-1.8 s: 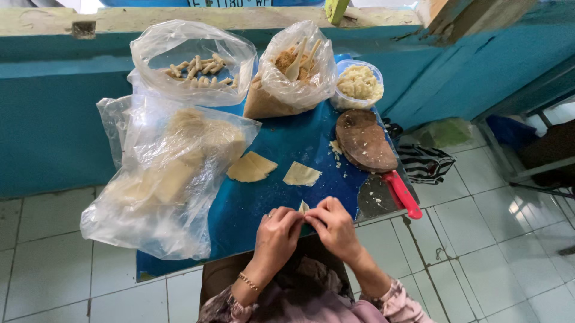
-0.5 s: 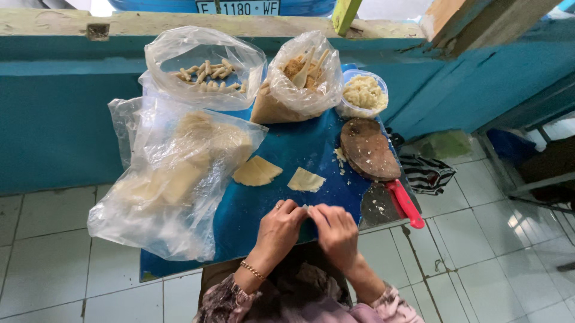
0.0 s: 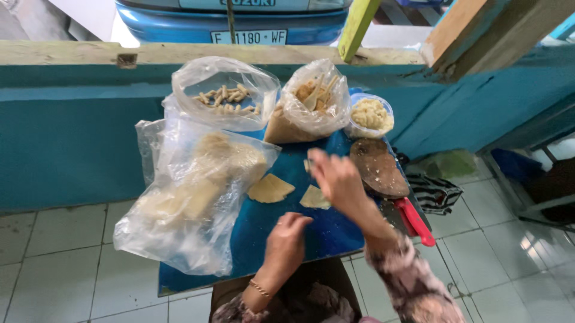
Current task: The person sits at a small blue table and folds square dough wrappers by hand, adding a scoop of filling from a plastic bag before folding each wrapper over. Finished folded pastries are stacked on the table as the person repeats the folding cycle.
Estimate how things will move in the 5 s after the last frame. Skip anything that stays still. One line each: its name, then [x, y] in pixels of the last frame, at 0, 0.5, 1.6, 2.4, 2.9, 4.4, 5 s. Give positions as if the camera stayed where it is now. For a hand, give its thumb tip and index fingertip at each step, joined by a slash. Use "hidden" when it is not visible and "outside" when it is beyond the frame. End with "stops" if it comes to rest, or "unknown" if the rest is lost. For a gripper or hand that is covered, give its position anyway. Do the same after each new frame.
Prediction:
translucent plastic spoon: [313, 97] [309, 102] [330, 107] [328, 191] [333, 184] [332, 95] [332, 95]
left hand: [299, 230]/[310, 218] [306, 226]/[309, 207] [312, 221]/[311, 210] [312, 215]/[323, 198] [310, 211]/[313, 196] [318, 203]/[316, 199] [311, 215]/[315, 211]
right hand: [313, 171]/[312, 156] [314, 92]/[317, 90] [338, 107]/[340, 108] [336, 189]/[337, 186] [343, 179]/[344, 175] [328, 207]/[329, 195] [328, 215]/[322, 211]

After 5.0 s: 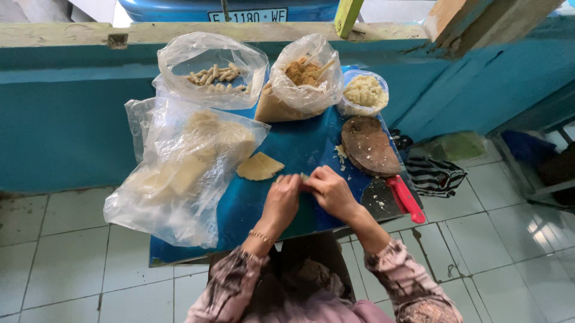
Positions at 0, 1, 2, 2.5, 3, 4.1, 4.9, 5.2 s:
pale dough wrapper: [304, 180] [297, 182] [296, 179] [285, 158] hidden hidden hidden hidden
pale dough wrapper: hidden hidden hidden hidden hidden [285, 199] [289, 213] [290, 219]
pale dough wrapper: hidden hidden hidden hidden hidden [288, 201] [293, 220] [290, 225]
left hand: [296, 190]/[299, 187] [298, 191]/[296, 192] [291, 190]/[296, 183] [257, 190]/[262, 179] [238, 192]/[241, 178] [287, 206]/[278, 204] [286, 215]/[285, 214] [287, 213]/[286, 217]
right hand: [312, 190]/[305, 186] [303, 189]/[305, 182] [304, 182]/[301, 177] [289, 161]/[282, 150] [249, 151]/[251, 146] [302, 209]/[302, 205] [303, 211]/[299, 209] [305, 216]/[303, 215]

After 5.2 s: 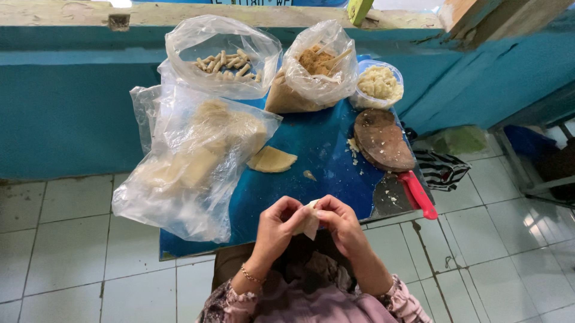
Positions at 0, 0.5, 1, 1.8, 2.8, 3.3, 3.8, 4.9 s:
pale dough wrapper: [313, 218] [317, 170] [314, 181] stops
pale dough wrapper: [306, 222] [272, 198] [304, 198] [323, 217] [316, 193] stops
left hand: [304, 210]/[302, 213] [270, 199]/[262, 191] [299, 205]/[287, 184] [305, 196]/[306, 186] [306, 193]/[306, 181] [306, 198]/[306, 190] [298, 198]/[300, 190] [273, 195]/[273, 172]
right hand: [322, 213]/[319, 211] [324, 187]/[320, 182] [324, 208]/[316, 201] [334, 216]/[325, 209] [325, 195]/[326, 181] [324, 192]/[325, 187] [314, 178]/[312, 173] [278, 146]/[278, 149]

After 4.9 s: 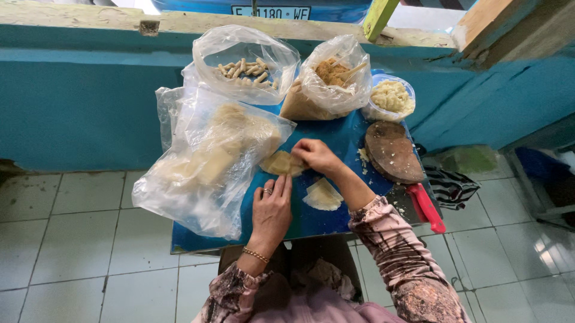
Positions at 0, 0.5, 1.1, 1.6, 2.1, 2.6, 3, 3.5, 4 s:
pale dough wrapper: [292, 162] [308, 148] [316, 217] [320, 219] [328, 202] [329, 203] [326, 205] stops
left hand: [284, 197]/[286, 175] [283, 196]/[283, 174] [300, 218]/[307, 206] [307, 220]/[303, 218] [326, 209]/[326, 194] [316, 214]/[319, 209] [308, 217]/[315, 210] [296, 201]/[296, 192] [283, 197]/[285, 173]
right hand: [291, 151]/[291, 154] [315, 137]/[314, 135] [328, 229]/[320, 214] [332, 225]/[332, 217] [335, 202]/[338, 195] [341, 217]/[336, 205] [335, 223]/[331, 210] [315, 181]/[314, 175] [293, 158]/[292, 156]

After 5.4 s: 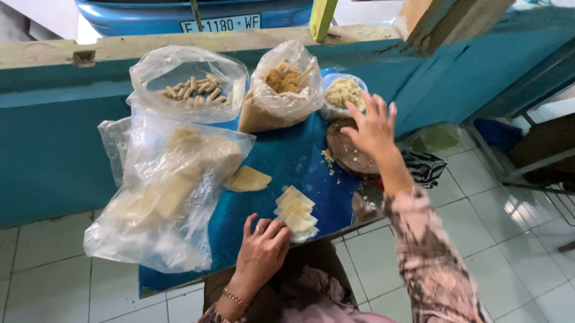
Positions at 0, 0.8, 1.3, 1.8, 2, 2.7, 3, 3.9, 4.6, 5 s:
translucent plastic spoon: [303, 74] [303, 74] [303, 74] [303, 74] [303, 74] [303, 74] [303, 74] [303, 74] [302, 79] [287, 91]
right hand: [344, 129]/[348, 107] [339, 115]/[340, 111] [316, 198]/[303, 196] [312, 219]/[286, 213] [311, 214]/[285, 210] [327, 143]/[318, 131] [354, 108]/[352, 104] [313, 210]/[285, 204] [300, 82]/[300, 74] [291, 87]/[295, 85]

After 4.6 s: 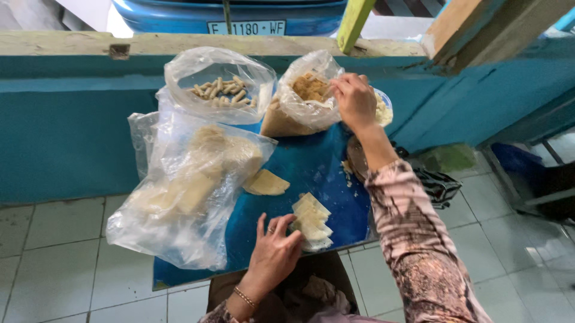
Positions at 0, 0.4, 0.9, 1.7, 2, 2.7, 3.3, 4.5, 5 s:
translucent plastic spoon: [331, 90] [311, 99] [307, 96] [326, 89] [331, 93] [335, 149] [329, 236] [337, 119] [317, 99]
left hand: [298, 245]/[297, 240] [293, 246]/[296, 238] [292, 243]/[295, 238] [299, 242]/[297, 239] [300, 244]/[298, 240] [288, 234]/[288, 228] [313, 248]/[321, 239] [290, 243]/[289, 238] [298, 241]/[287, 237]
right hand: [331, 93]/[331, 85] [319, 96]/[322, 95] [315, 90]/[313, 90] [340, 82]/[333, 81] [344, 86]/[339, 85] [358, 149]/[351, 144] [355, 242]/[345, 232] [361, 114]/[353, 114] [330, 212]/[333, 214]

